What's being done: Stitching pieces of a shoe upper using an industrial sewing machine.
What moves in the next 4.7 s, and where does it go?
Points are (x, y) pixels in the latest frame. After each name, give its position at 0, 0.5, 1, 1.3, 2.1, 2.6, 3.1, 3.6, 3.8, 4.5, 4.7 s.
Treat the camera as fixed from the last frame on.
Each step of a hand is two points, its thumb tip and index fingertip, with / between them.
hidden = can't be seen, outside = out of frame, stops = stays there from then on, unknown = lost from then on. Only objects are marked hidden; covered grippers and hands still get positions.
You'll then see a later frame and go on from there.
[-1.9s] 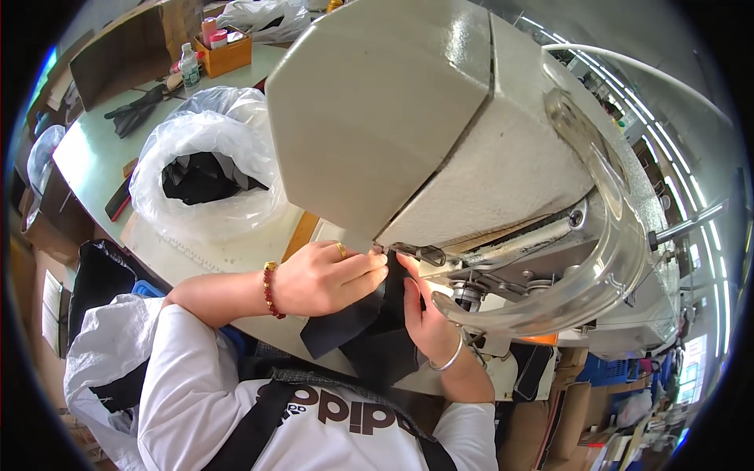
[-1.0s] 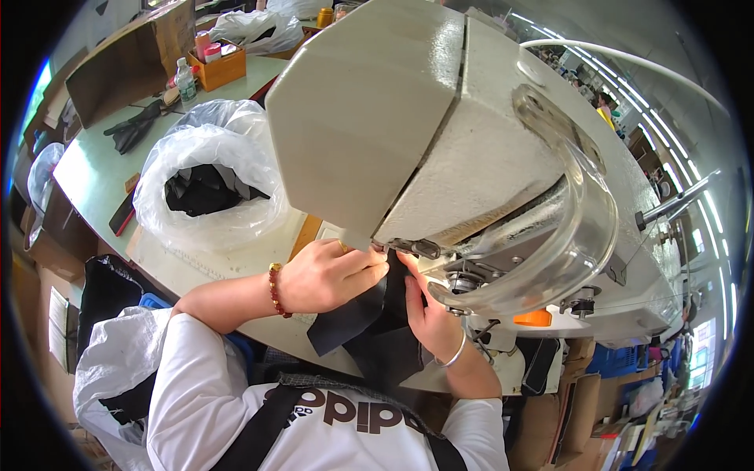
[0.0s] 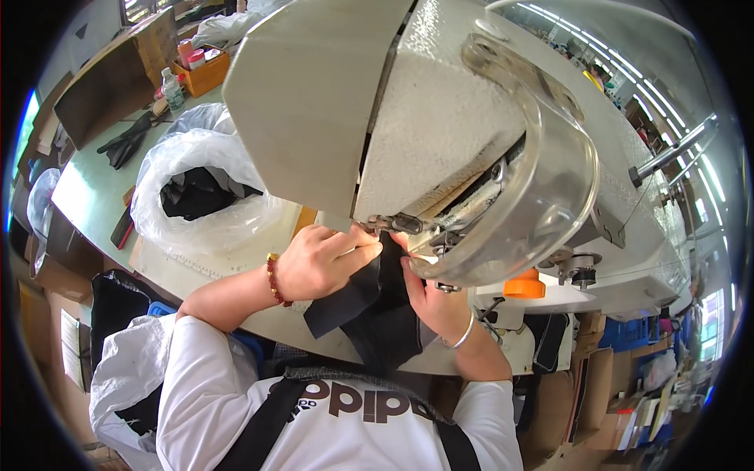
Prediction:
left hand: (355, 260)/(373, 249) (353, 259)/(376, 247) (356, 260)/(374, 248) (358, 261)/(374, 250) (357, 266)/(377, 252) (359, 277)/(361, 265) (368, 270)/(365, 263) (370, 273)/(366, 261) (370, 270)/(366, 259) (345, 259)/(360, 243) (363, 276)/(368, 262)
right hand: (413, 267)/(405, 247) (459, 297)/(459, 296) (443, 262)/(419, 244) (446, 263)/(420, 244) (417, 266)/(403, 247) (419, 266)/(401, 246) (412, 266)/(414, 245) (407, 271)/(411, 245) (409, 262)/(414, 240) (419, 269)/(415, 256) (420, 269)/(413, 252)

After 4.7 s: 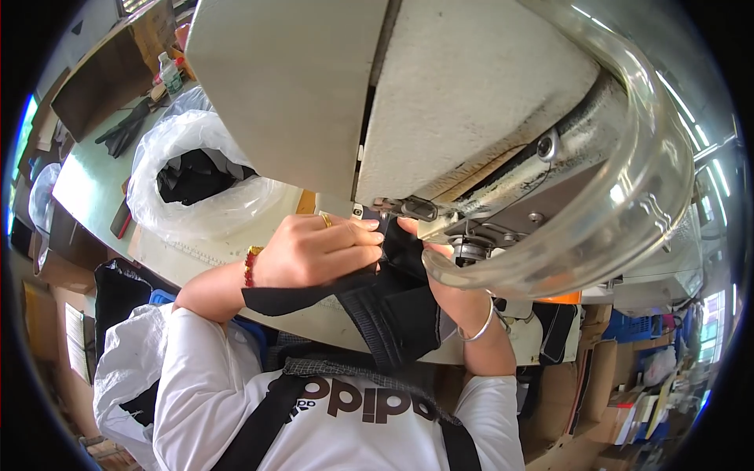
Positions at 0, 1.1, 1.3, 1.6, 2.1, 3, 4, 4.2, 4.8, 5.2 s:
black fabric shoe upper: (386, 292) (381, 292) (378, 291) (379, 292) (378, 286) (378, 280) (385, 270) (403, 283) (421, 275) (418, 281)
left hand: (368, 263)/(373, 248) (365, 243)/(378, 234) (361, 241)/(376, 231) (356, 258)/(380, 250) (365, 257)/(376, 248) (365, 239)/(365, 211) (338, 294)/(383, 253) (366, 333)/(397, 265) (395, 252)/(415, 250) (376, 231)/(425, 252)
right hand: (429, 254)/(421, 235) (440, 249)/(442, 240) (443, 243)/(446, 227) (443, 241)/(449, 214) (421, 250)/(428, 236) (418, 274)/(441, 228) (434, 213)/(438, 203) (462, 224)/(465, 209) (408, 342)/(426, 297) (427, 343)/(430, 298)

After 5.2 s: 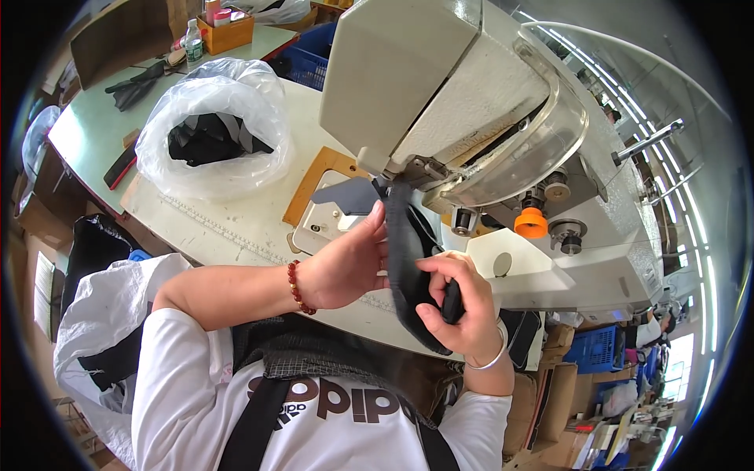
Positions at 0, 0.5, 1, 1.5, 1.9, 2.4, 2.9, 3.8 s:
black fabric shoe upper: (410, 253) (399, 258) (396, 254) (379, 259) (377, 260) (374, 255) (365, 250) (362, 249)
left hand: (378, 208)/(416, 233) (354, 209)/(415, 228) (389, 282)/(398, 224) (316, 271)/(365, 251) (330, 282)/(361, 261) (336, 280)/(358, 259) (317, 193)/(345, 216) (346, 222)/(355, 206)
right hand: (413, 308)/(421, 265) (456, 271)/(449, 237) (425, 225)/(420, 220) (430, 224)/(428, 221) (404, 283)/(413, 261) (396, 275)/(384, 232) (388, 261)/(375, 232) (386, 254)/(406, 212)

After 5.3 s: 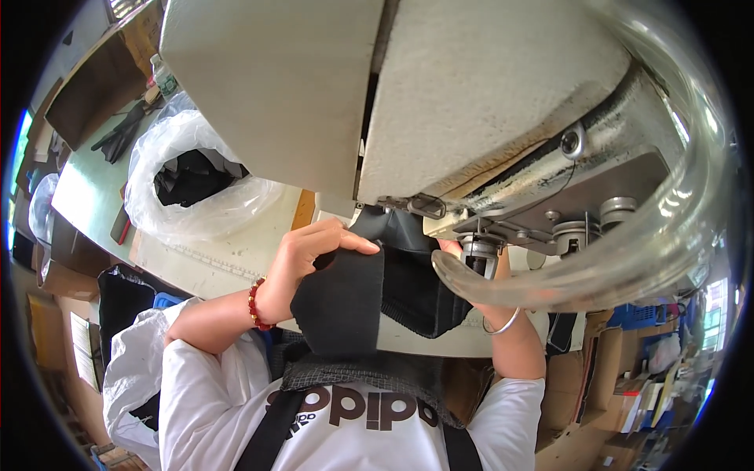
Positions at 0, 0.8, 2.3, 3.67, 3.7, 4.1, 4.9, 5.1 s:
black fabric shoe upper: (384, 278) (399, 268) (389, 267) (387, 260) (387, 260) (392, 259) (381, 246) (381, 248)
left hand: (353, 277)/(374, 248) (357, 271)/(378, 256) (356, 265)/(371, 241) (355, 250)/(370, 231) (355, 249)/(370, 231) (357, 255)/(372, 233) (336, 208)/(338, 190) (343, 220)/(350, 203)
right hand: (440, 243)/(440, 220) (442, 241)/(447, 237) (446, 236)/(448, 213) (424, 245)/(416, 228) (425, 247)/(418, 230) (436, 246)/(436, 238) (425, 238)/(408, 220) (425, 238)/(412, 221)

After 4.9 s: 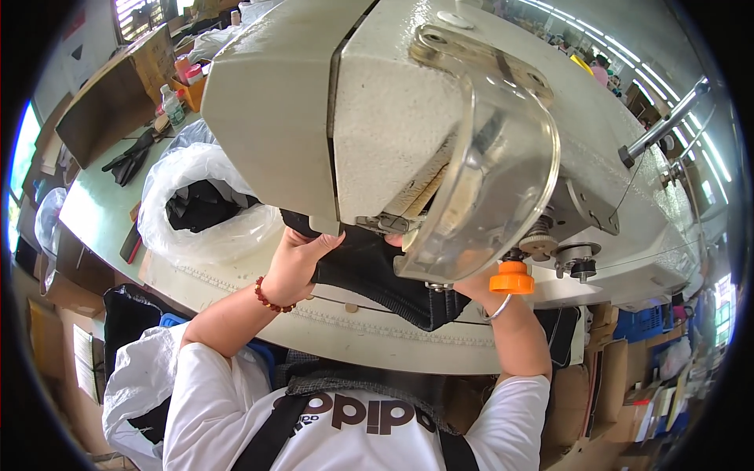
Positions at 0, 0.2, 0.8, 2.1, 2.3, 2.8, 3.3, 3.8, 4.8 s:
black fabric shoe upper: (375, 268) (374, 270) (394, 295) (388, 280) (389, 276) (390, 277) (388, 278) (388, 282) (365, 278)
left hand: (333, 234)/(335, 219) (339, 245)/(345, 230) (367, 278)/(386, 270) (349, 278)/(364, 258) (354, 270)/(366, 253) (349, 267)/(364, 253) (347, 264)/(361, 248) (354, 241)/(360, 233) (354, 243)/(356, 233)
right hand: (416, 261)/(400, 245) (416, 261)/(403, 246) (431, 262)/(422, 248) (434, 261)/(431, 255) (431, 258)/(429, 254) (434, 252)/(430, 246) (437, 249)/(432, 241) (434, 252)/(430, 239) (404, 286)/(382, 256)

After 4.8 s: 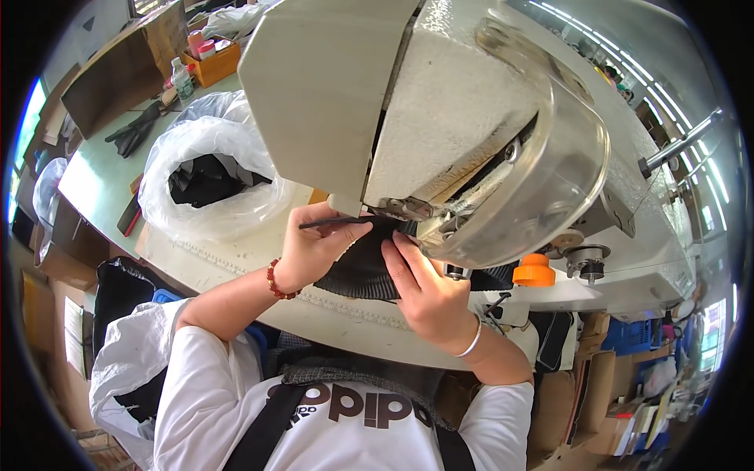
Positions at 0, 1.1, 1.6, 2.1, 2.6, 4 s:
black fabric shoe upper: (370, 265) (382, 266) (379, 266) (384, 260) (391, 245) (371, 278)
left hand: (362, 228)/(366, 218) (347, 254)/(370, 238) (350, 251)/(369, 235) (349, 248)/(369, 233) (360, 285)/(383, 260) (356, 252)/(382, 240)
right hand: (408, 276)/(390, 244) (434, 306)/(415, 260) (428, 298)/(406, 249) (440, 298)/(411, 252) (405, 277)/(398, 252) (418, 281)/(394, 255)

